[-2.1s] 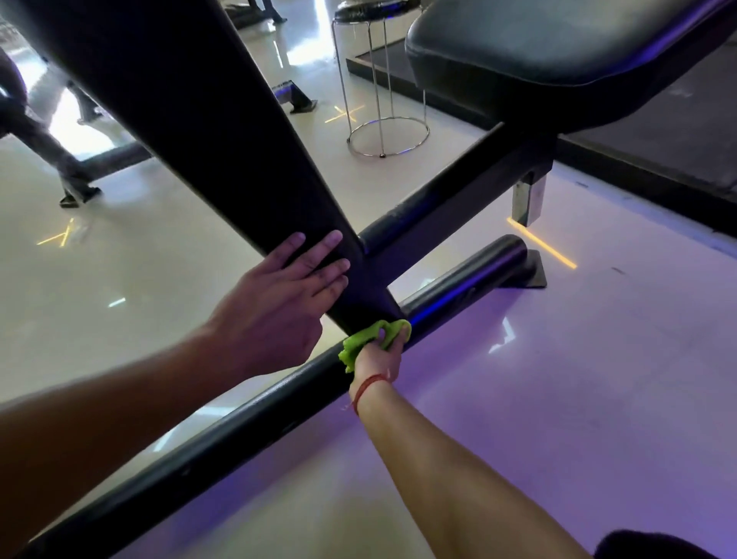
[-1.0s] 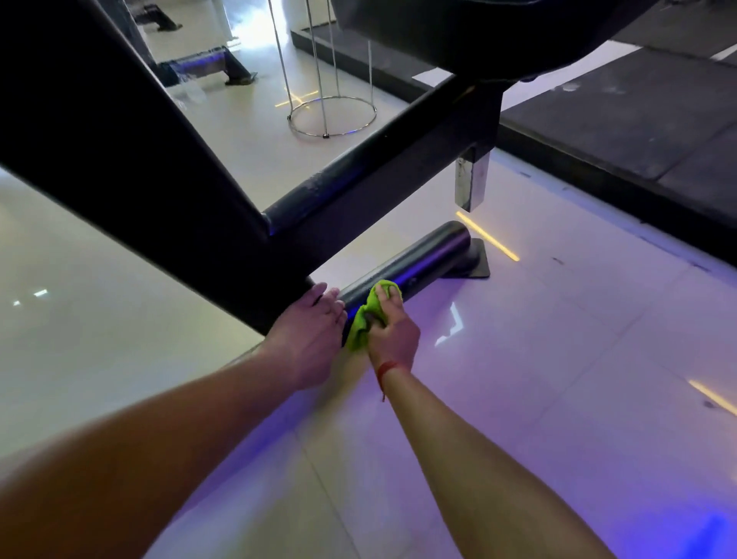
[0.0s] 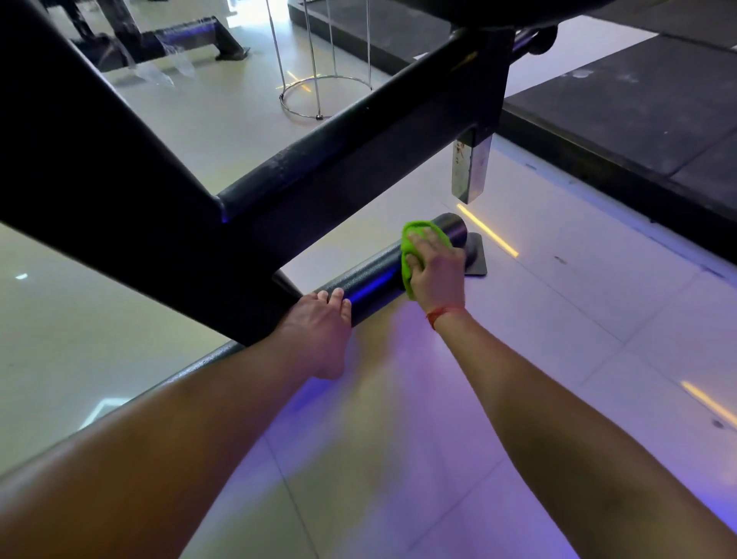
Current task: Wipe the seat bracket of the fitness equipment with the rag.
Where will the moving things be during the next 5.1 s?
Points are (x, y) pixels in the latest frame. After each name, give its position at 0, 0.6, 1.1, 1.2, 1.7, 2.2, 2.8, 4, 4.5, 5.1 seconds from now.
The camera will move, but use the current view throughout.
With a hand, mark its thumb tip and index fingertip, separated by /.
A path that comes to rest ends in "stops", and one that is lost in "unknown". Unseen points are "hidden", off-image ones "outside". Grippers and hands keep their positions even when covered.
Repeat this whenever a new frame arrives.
green rag: (420, 250) (419, 247) (332, 323) (310, 344) (172, 401) (135, 433) (126, 437) outside outside outside
left hand: (333, 350)/(350, 289) (336, 358)/(345, 300) (256, 423)/(269, 365) (227, 437)/(241, 374) (86, 520)/(97, 442) outside/(8, 483) outside outside outside outside
right hand: (411, 255)/(407, 239) (408, 256)/(407, 242) (324, 342)/(325, 301) (300, 359)/(310, 316) (165, 427)/(152, 398) (166, 447)/(121, 420) (149, 481)/(112, 433) outside outside outside

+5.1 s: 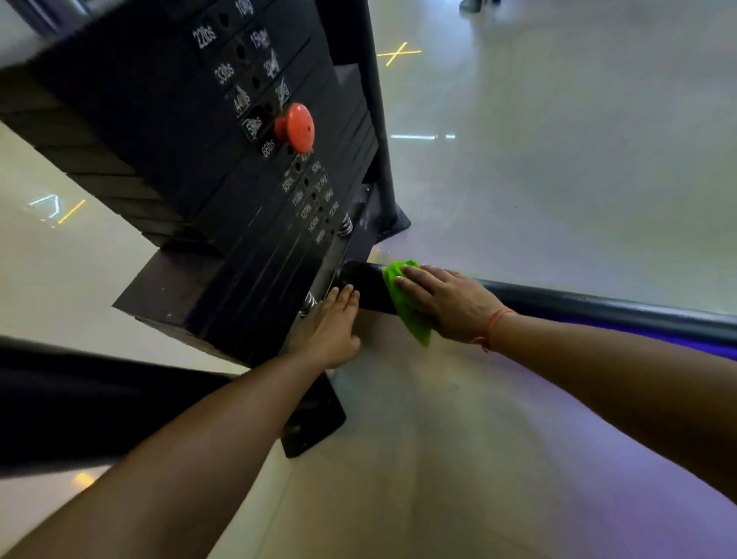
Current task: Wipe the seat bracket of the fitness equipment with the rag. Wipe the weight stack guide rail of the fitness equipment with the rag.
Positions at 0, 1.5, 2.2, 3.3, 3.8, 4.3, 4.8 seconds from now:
green rag: (407, 296) (331, 352) (282, 413) (227, 438) (200, 439) outside hidden
left hand: (357, 334)/(352, 288) (285, 418)/(296, 366) (244, 420)/(249, 399) (189, 426)/(193, 398) (108, 422)/(130, 379) outside unknown
right hand: (421, 316)/(404, 277) (323, 334)/(323, 329) (292, 407)/(292, 386) (213, 455)/(233, 415) (195, 453)/(195, 413) outside unknown

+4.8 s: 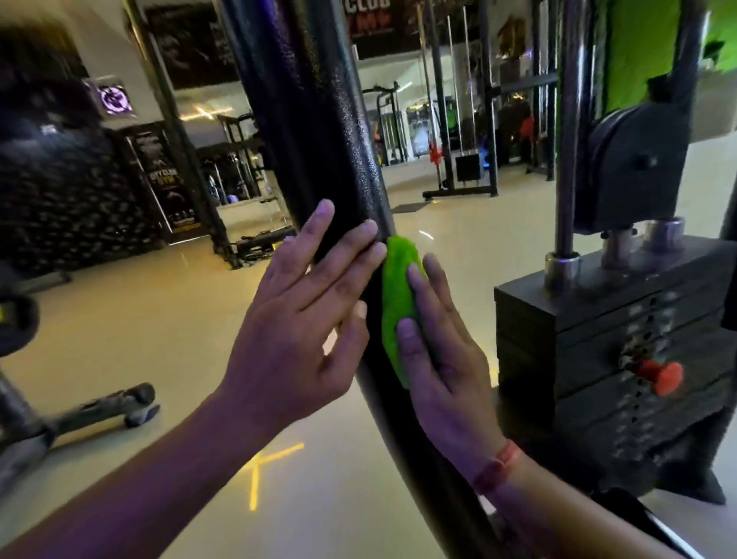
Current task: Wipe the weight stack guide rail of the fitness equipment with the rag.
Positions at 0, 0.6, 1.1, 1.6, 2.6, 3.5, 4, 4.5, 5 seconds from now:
green rag: (401, 300) (364, 251) (303, 53) outside outside hidden hidden hidden hidden
left hand: (356, 297)/(370, 240) (281, 227)/(269, 158) (214, 101)/(221, 39) outside outside unknown
right hand: (406, 321)/(419, 266) (362, 291)/(360, 226) (310, 72)/outside outside outside unknown

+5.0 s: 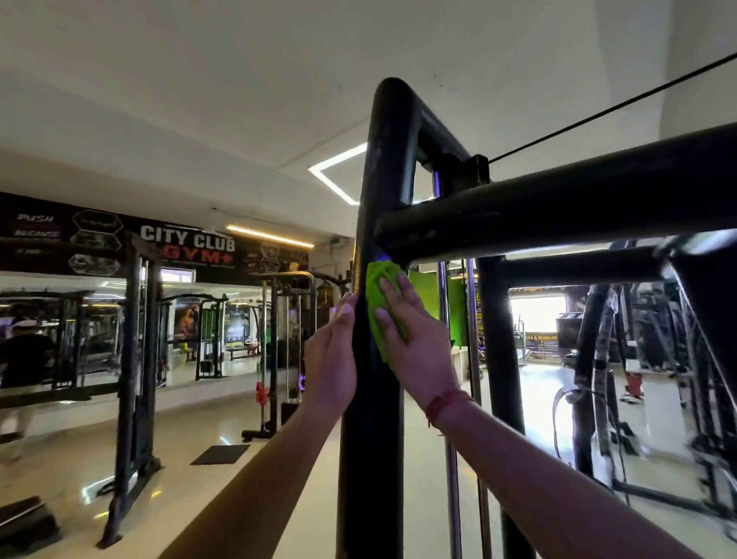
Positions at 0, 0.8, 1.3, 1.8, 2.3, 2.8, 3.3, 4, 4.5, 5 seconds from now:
green rag: (385, 301) (409, 214) (433, 209) (596, 171) (646, 161) outside outside outside (624, 174) (474, 160)
left hand: (348, 307)/(365, 295) (360, 245)/(373, 235) (375, 231)/(392, 212) (450, 206)/(468, 190) (518, 181)/(538, 181) (587, 182)/(591, 166) (619, 179)/(627, 154) (576, 191)/(589, 170) (538, 197)/(546, 175) (387, 177)/(399, 195)
right hand: (380, 311)/(384, 277) (413, 249)/(396, 220) (439, 242)/(421, 202) (580, 182)/(593, 141) (629, 199)/(631, 150) outside outside (720, 165)/(720, 118) (629, 153)/(618, 134) (461, 130)/(447, 111)

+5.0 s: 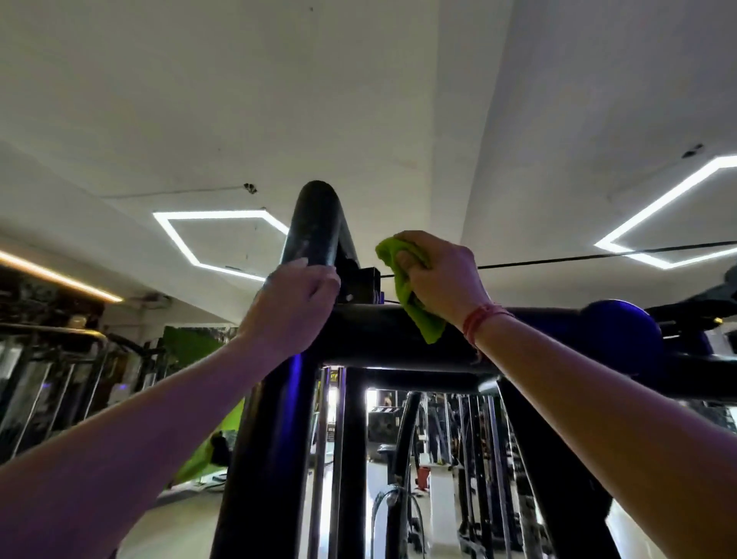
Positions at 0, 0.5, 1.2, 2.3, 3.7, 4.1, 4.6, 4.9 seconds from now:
green rag: (411, 284) (303, 230) (297, 202) (293, 231) (270, 281) (267, 303) (262, 348) (256, 396)
left hand: (333, 276)/(335, 295) (254, 226)/(282, 252) (252, 227)/(283, 239) (247, 241)/(279, 254) (224, 314)/(262, 317) (217, 331)/(257, 335) (197, 387)/(245, 392) (178, 448)/(229, 448)
right hand: (406, 257)/(394, 236) (292, 230)/(300, 209) (295, 202)/(297, 192) (285, 226)/(283, 213) (264, 282)/(269, 257) (259, 309)/(268, 276) (242, 369)/(253, 332) (241, 417)/(246, 375)

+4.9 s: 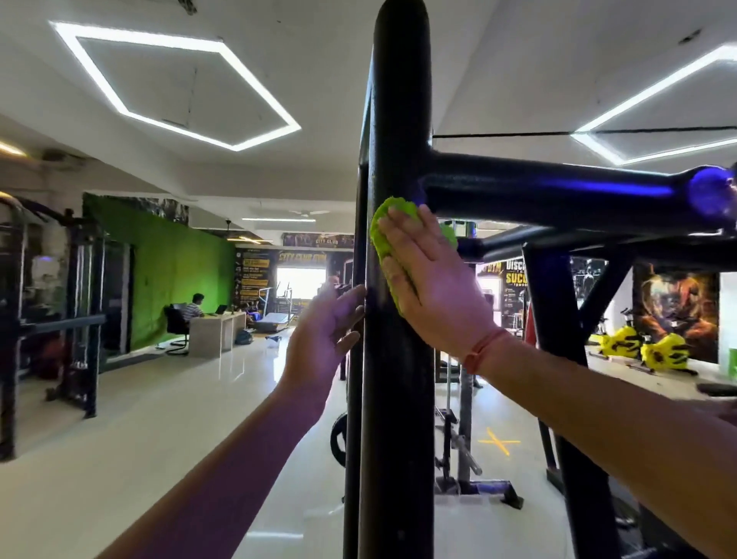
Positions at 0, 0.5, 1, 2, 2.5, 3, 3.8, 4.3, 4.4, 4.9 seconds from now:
green rag: (402, 240) (394, 313) (413, 393) (397, 487) outside outside outside outside outside outside
left hand: (330, 285)/(369, 288) (328, 387)/(371, 379) (334, 421)/(365, 401) (321, 544)/(362, 533) outside outside outside outside outside outside
right hand: (390, 259)/(385, 220) (383, 350)/(364, 323) (413, 385)/(429, 339) (389, 530)/(378, 482) outside outside outside outside outside outside

